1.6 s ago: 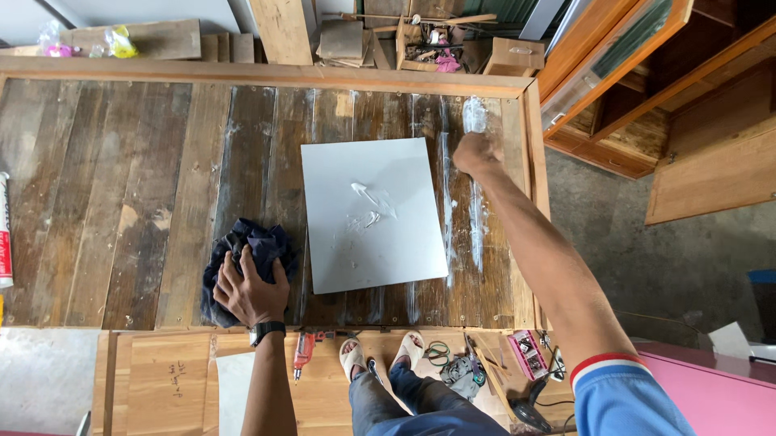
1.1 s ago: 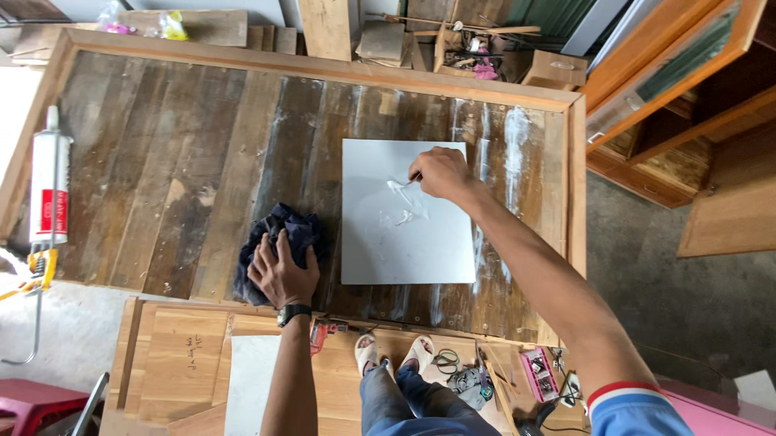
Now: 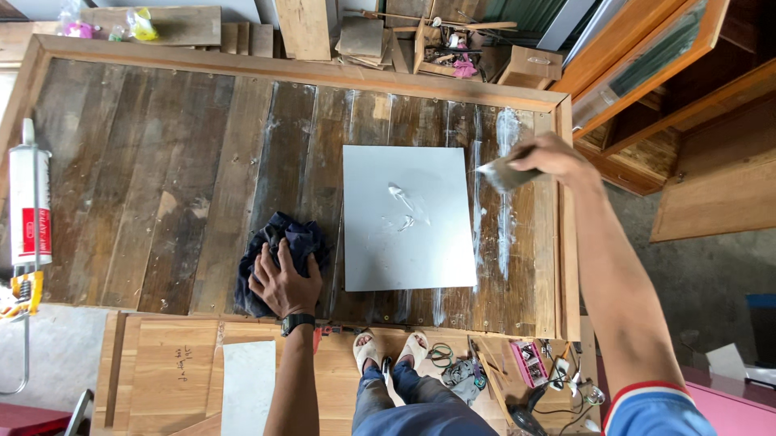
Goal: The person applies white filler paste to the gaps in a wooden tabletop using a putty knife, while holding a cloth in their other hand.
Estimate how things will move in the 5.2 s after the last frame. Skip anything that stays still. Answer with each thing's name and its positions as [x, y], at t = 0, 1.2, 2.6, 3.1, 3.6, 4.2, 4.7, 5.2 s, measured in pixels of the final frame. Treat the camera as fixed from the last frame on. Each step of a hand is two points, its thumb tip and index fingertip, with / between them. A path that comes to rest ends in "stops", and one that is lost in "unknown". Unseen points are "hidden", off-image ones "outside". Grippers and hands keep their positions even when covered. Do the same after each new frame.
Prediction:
metal putty knife: [506, 172] [526, 172] [531, 267] [517, 274] [519, 264] stops
right hand: [513, 175]/[514, 163] [527, 174]/[526, 164] [531, 268]/[531, 260] [528, 282]/[523, 274] [526, 275]/[522, 268] [514, 268]/[527, 267] [534, 283]/[521, 281] [528, 289]/[506, 278]

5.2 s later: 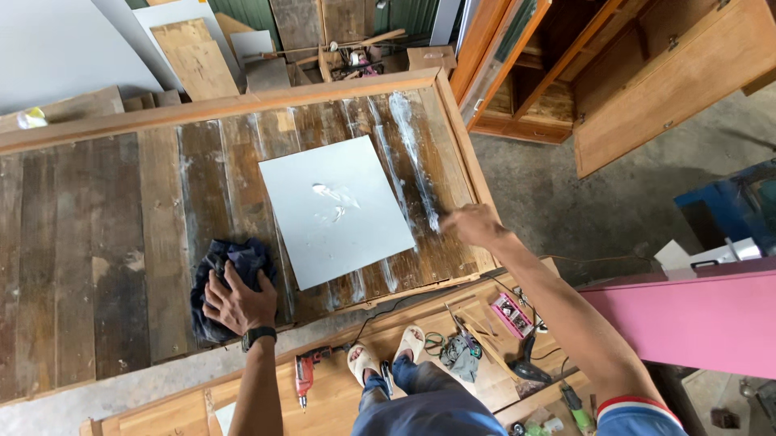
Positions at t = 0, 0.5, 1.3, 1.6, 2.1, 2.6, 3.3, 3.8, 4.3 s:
right hand: [461, 238]/[442, 236] [458, 245]/[437, 242] [449, 224]/[433, 225] [459, 232]/[443, 236] [458, 233]/[442, 238] [455, 239]/[443, 233] [455, 236]/[444, 232] [450, 221]/[436, 219] [450, 229]/[436, 233]

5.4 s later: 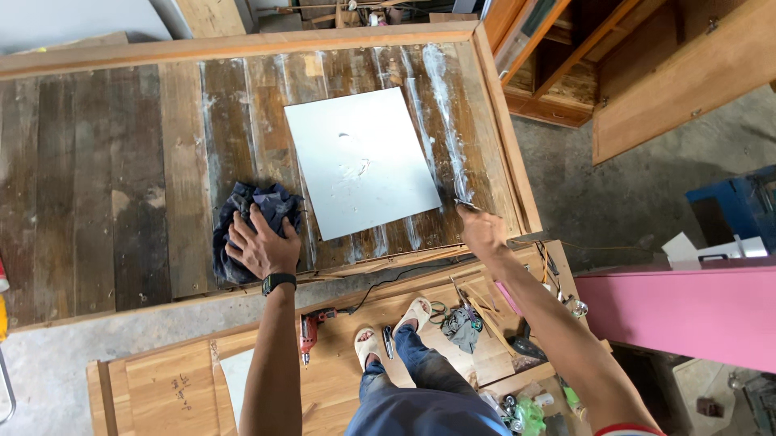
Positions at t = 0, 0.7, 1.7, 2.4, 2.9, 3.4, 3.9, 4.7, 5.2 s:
metal putty knife: [466, 206] [469, 208] [476, 197] [472, 210] [468, 201] [472, 198] [461, 197] [462, 168] [461, 189]
right hand: [478, 229]/[466, 225] [484, 222]/[471, 216] [492, 206]/[474, 202] [478, 234]/[463, 230] [483, 215]/[467, 207] [484, 213]/[475, 207] [468, 211]/[467, 205] [478, 186]/[463, 176] [481, 194]/[459, 197]

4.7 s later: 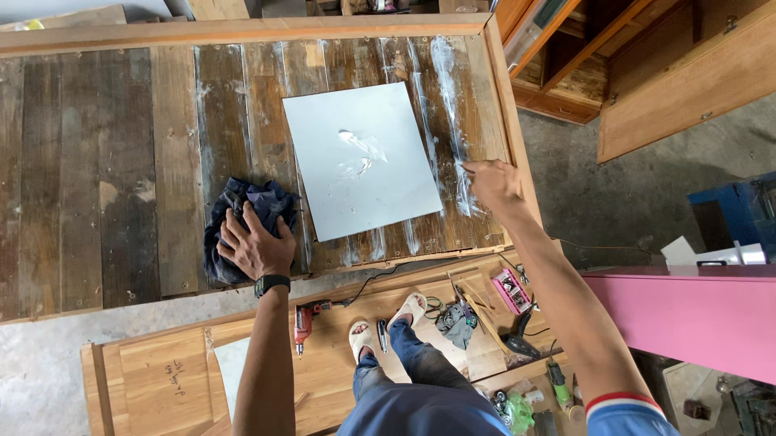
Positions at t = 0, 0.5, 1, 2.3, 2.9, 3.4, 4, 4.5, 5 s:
metal putty knife: [466, 170] [464, 193] [481, 204] [452, 75] [445, 92] [452, 117] [455, 81] [448, 79] [442, 87]
right hand: [482, 189]/[467, 178] [485, 199]/[461, 201] [498, 216]/[481, 216] [463, 86]/[447, 86] [458, 92]/[441, 100] [462, 117]/[448, 124] [461, 87]/[450, 81] [451, 90]/[446, 83] [454, 98]/[442, 98]

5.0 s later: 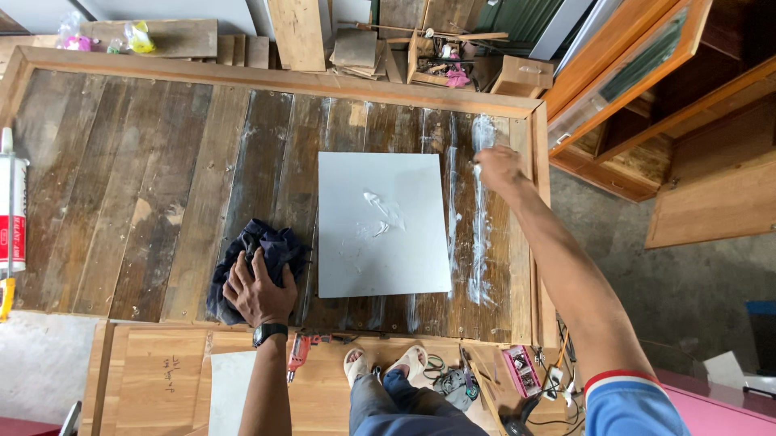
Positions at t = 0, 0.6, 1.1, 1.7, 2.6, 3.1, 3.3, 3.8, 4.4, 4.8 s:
metal putty knife: [478, 165] [489, 150] [480, 152] [487, 159] [480, 176] [478, 228] [478, 259] [500, 355] [419, 232] [380, 188]
left hand: [285, 272]/[260, 254] [285, 273]/[260, 256] [283, 272]/[258, 257] [282, 272]/[259, 257] [285, 275]/[259, 255] [284, 274]/[259, 254] [284, 273]/[259, 253] [289, 269]/[267, 251] [345, 299]/[326, 260] [338, 294]/[325, 258]
right hand: [488, 178]/[475, 175] [496, 162]/[480, 159] [497, 162]/[470, 158] [499, 166]/[481, 168] [496, 185]/[475, 184] [500, 243]/[479, 240] [500, 275]/[477, 270] [505, 357]/[494, 350] [416, 237]/[414, 230] [396, 186]/[385, 194]

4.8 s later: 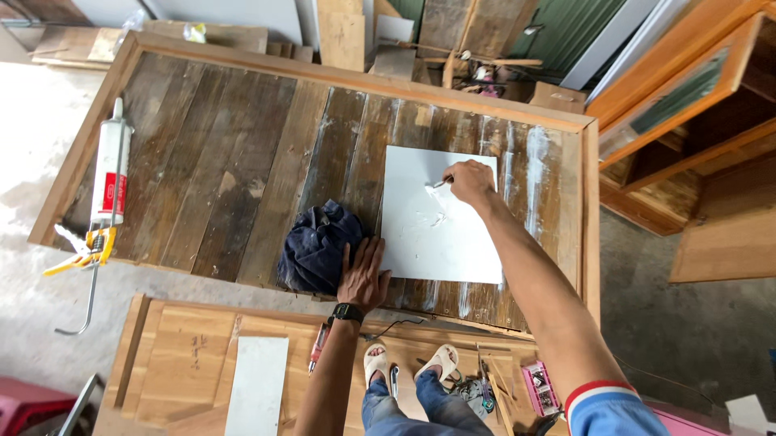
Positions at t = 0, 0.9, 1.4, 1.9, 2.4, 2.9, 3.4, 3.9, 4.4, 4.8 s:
metal putty knife: [439, 184] [484, 215] [566, 253] [551, 313] [544, 300] [532, 286] [538, 302] [533, 319] [544, 321] [528, 283]
right hand: [454, 184]/[443, 190] [482, 218]/[477, 210] [567, 263]/[569, 245] [551, 318]/[554, 305] [542, 308]/[544, 296] [543, 298]/[533, 283] [555, 321]/[536, 308] [542, 344]/[526, 328] [557, 339]/[541, 333] [540, 298]/[524, 284]

